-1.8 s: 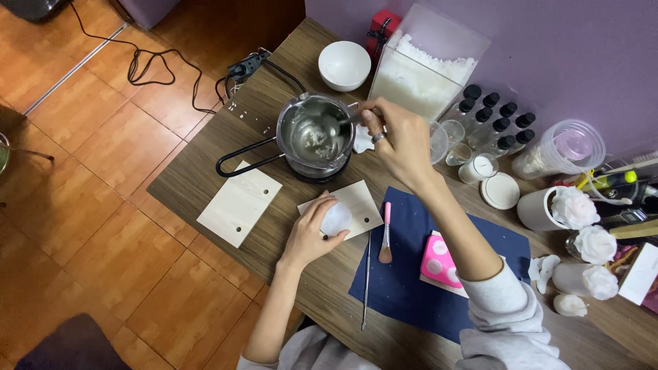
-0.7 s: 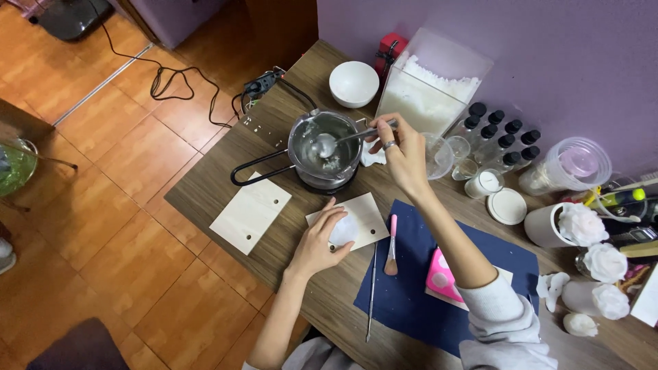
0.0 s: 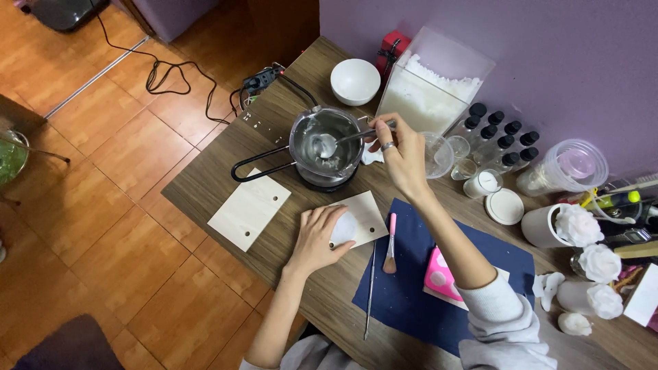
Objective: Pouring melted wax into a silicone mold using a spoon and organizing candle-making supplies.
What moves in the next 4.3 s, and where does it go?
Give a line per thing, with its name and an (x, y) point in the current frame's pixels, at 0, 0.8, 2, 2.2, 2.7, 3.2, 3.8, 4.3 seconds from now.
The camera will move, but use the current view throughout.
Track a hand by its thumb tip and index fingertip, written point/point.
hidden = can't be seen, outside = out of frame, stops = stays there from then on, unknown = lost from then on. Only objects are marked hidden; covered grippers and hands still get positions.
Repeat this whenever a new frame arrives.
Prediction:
metal spoon: (347, 138) (353, 141) (346, 157) (331, 164) (344, 158) (354, 137) (353, 147) (353, 147)
round translucent silicone mold: (343, 227) (343, 224) (344, 225) (343, 227) (342, 229) (345, 230) (339, 225) (455, 254)
left hand: (352, 244)/(348, 208) (349, 239)/(348, 209) (349, 233)/(350, 212) (352, 246)/(344, 207) (349, 241)/(347, 212) (347, 237)/(353, 218) (343, 222)/(339, 208) (452, 252)/(451, 234)
right hand: (381, 122)/(371, 126) (363, 147)/(362, 150) (361, 154)/(353, 152) (356, 160)/(346, 159) (356, 155)/(353, 154) (369, 134)/(363, 133) (414, 162)/(424, 137) (462, 266)/(468, 263)

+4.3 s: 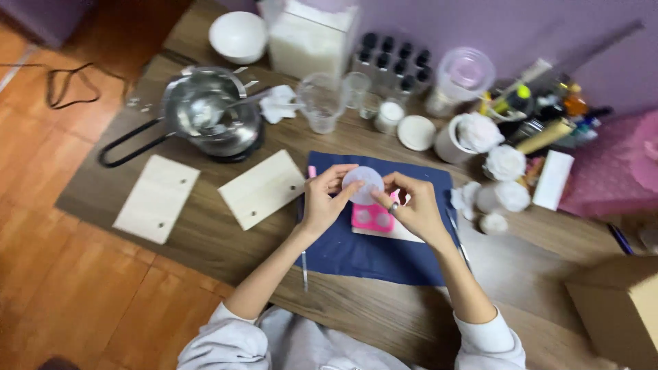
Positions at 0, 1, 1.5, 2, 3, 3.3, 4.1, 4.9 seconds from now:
round translucent silicone mold: (362, 185) (425, 192) stops
pink silicone mold: (372, 214) (375, 210) (376, 210) (377, 207) (362, 199) (363, 200) stops
left hand: (361, 184)/(357, 167) (373, 238)/(380, 187) (374, 231)/(382, 185) (374, 231)/(376, 177) (352, 187)/(357, 181) (355, 187)/(359, 184) (356, 188)/(358, 190) (353, 190)/(356, 190)
right hand: (371, 195)/(377, 190) (428, 207)/(442, 180) (385, 238)/(389, 183) (390, 235)/(396, 180) (377, 184)/(368, 188) (373, 186)/(367, 189) stops

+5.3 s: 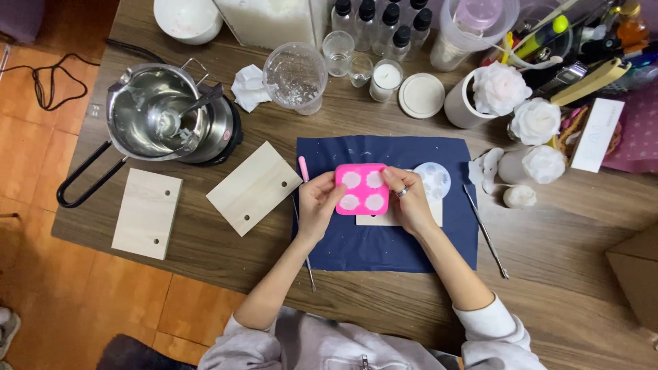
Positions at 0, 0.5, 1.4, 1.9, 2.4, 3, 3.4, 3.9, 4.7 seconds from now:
left hand: (348, 186)/(351, 176) (349, 179)/(352, 177) (330, 173)/(338, 174) (333, 173)/(341, 173) (330, 174)/(337, 172) (347, 177)/(350, 173) (343, 178)/(343, 173) (350, 183)/(350, 184) (346, 179)/(346, 179)

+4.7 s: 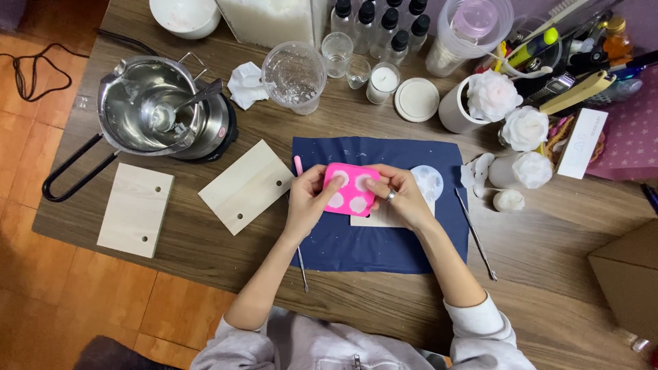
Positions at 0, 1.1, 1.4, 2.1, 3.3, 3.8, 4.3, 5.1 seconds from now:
pink silicone mold: (350, 190) (342, 189) (343, 192) (347, 181) (354, 201) (359, 204) (352, 206) (344, 179)
small white wax flower: hidden hidden hidden hidden (358, 191) (358, 194) (354, 196) (348, 177)
left hand: (344, 178)/(343, 178) (349, 183)/(337, 170) (350, 186)/(338, 175) (341, 181)/(327, 174) (350, 188)/(353, 187) (353, 187)/(355, 193) (344, 181)/(352, 192) (335, 175)/(341, 184)
right hand: (366, 181)/(357, 174) (360, 187)/(354, 174) (361, 186)/(354, 176) (366, 182)/(364, 180) (368, 179)/(360, 190) (365, 179)/(360, 192) (363, 179)/(357, 189) (349, 188)/(357, 169)

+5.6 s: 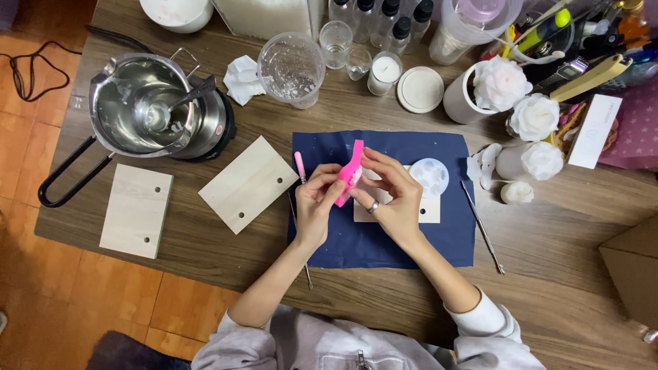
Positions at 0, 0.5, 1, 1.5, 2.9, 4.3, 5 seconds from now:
pink silicone mold: (351, 173) (342, 168) (356, 179) (358, 182) (360, 183) (357, 160) (359, 160)
small white wax flower: (356, 176) (331, 162) (343, 170) (346, 174) (348, 173) (355, 175) (360, 171)
left hand: (347, 181)/(351, 184) (314, 159)/(321, 162) (327, 164)/(332, 167) (330, 168)/(336, 173) (331, 172)/(336, 179) (341, 183)/(344, 169) (352, 185)/(348, 168)
right hand: (347, 190)/(362, 163) (379, 175)/(392, 159) (359, 181)/(363, 162) (362, 180)/(365, 176) (368, 173)/(368, 174) (350, 191)/(362, 163) (355, 184)/(362, 161)

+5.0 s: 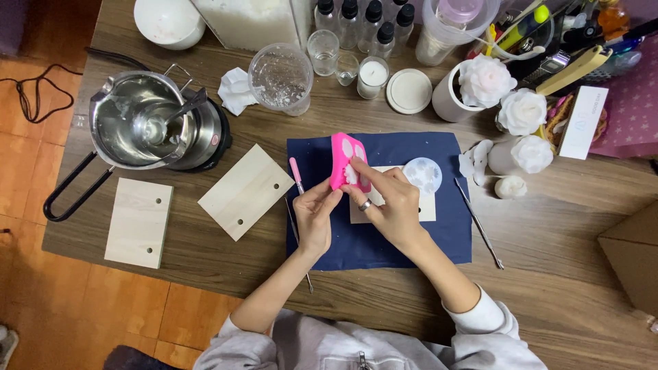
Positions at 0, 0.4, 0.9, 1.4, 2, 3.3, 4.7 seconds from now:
pink silicone mold: (349, 162) (349, 164) (352, 165) (350, 166) (347, 164) (344, 163) (359, 178)
small white wax flower: (351, 174) (352, 174) (355, 176) (357, 177) (357, 177) (357, 175) (369, 186)
right hand: (346, 186)/(351, 163) (347, 184)/(352, 161) (350, 183)/(355, 161) (350, 183)/(358, 163) (348, 183)/(363, 164) (345, 178)/(372, 166) (378, 185)/(375, 169)

